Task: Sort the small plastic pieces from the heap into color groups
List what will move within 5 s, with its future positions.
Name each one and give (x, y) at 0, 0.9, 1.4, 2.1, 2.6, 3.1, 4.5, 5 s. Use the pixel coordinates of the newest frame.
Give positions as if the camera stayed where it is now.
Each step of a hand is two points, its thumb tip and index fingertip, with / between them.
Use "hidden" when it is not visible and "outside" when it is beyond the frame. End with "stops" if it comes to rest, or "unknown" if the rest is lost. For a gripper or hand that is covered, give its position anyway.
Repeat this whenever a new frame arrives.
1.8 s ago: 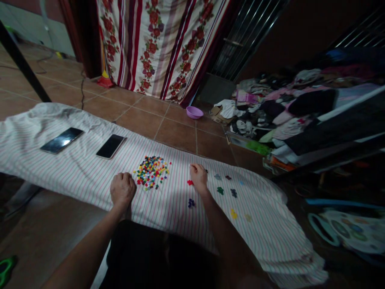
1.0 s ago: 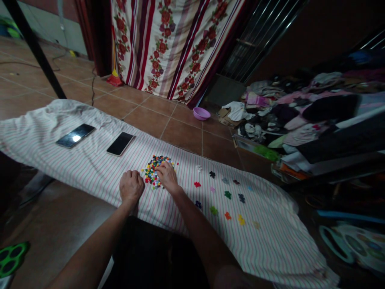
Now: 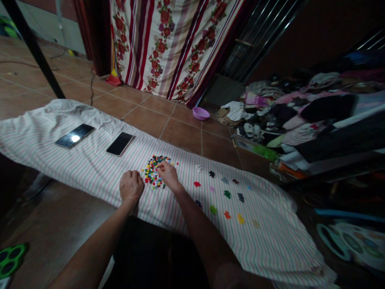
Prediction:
small black plastic piece: (158, 167) (184, 173) (212, 176) (213, 173) (213, 173) hidden hidden hidden
right hand: (160, 169)/(157, 168) (186, 177)/(183, 173) (215, 180)/(211, 175) (216, 175)/(213, 172) (216, 173)/(211, 171) (193, 168)/(188, 167) (163, 157)/(160, 155) (162, 157)/(159, 156)

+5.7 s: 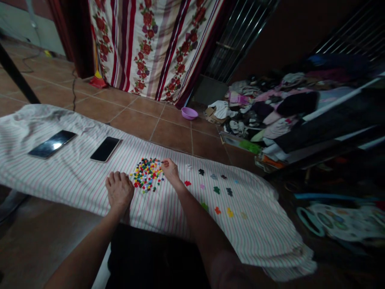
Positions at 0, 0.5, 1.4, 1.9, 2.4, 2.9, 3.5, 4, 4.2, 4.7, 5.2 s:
small black plastic piece: (162, 164) (198, 165) (201, 168) (203, 170) hidden hidden hidden hidden hidden hidden hidden
small black plastic piece: hidden hidden hidden hidden hidden hidden hidden (146, 162) (147, 162) (153, 164) (188, 167)
right hand: (163, 165)/(162, 162) (199, 167)/(197, 165) unknown

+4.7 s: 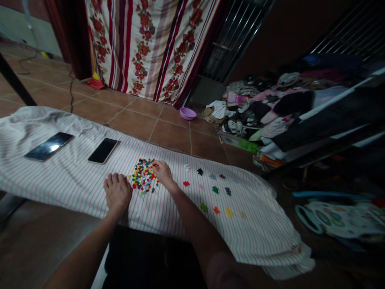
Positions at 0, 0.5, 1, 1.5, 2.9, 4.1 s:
small black plastic piece: (151, 165) (187, 167) (203, 170) (202, 170) hidden hidden
right hand: (155, 168)/(151, 166) (188, 169)/(186, 167) (205, 172)/(203, 169) (203, 172)/(200, 169) (177, 163)/(172, 161) (141, 161)/(141, 160)

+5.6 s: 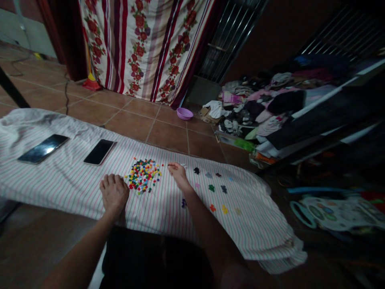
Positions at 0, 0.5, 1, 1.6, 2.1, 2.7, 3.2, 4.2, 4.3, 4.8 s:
small black plastic piece: (168, 165) (185, 169) (199, 172) (200, 172) hidden hidden hidden hidden hidden hidden

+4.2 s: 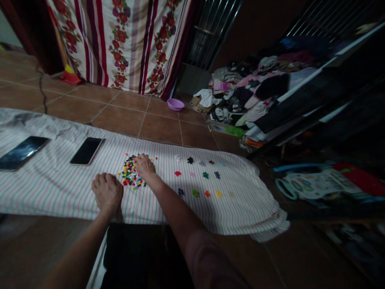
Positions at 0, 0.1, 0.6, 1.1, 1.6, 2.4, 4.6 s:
small dark blue plastic piece: hidden hidden (134, 159) (171, 172) (180, 187) (178, 190) hidden
left hand: (115, 179)/(114, 177) (114, 179)/(113, 177) (115, 179)/(113, 177) (114, 181)/(113, 178) (122, 192)/(113, 180) (128, 201)/(109, 179) unknown
right hand: (137, 163)/(134, 163) (136, 163)/(133, 163) (136, 162)/(132, 160) (174, 175)/(170, 172) (185, 189)/(178, 187) (179, 195)/(175, 189) (153, 186)/(150, 185)

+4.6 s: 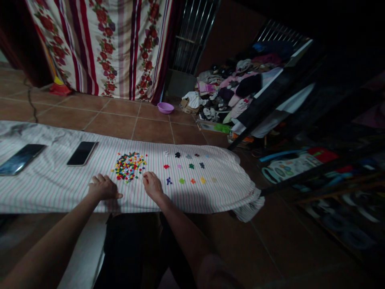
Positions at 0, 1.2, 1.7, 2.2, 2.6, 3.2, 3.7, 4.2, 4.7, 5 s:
small brown plastic piece: (143, 174) (200, 154) (196, 155) hidden hidden hidden hidden hidden hidden hidden
small pale plastic piece: hidden hidden hidden hidden hidden (130, 177) (130, 178) (140, 171) (159, 166) (175, 161)
right hand: (145, 178)/(142, 177) (203, 155)/(199, 153) (201, 159)/(196, 155) unknown

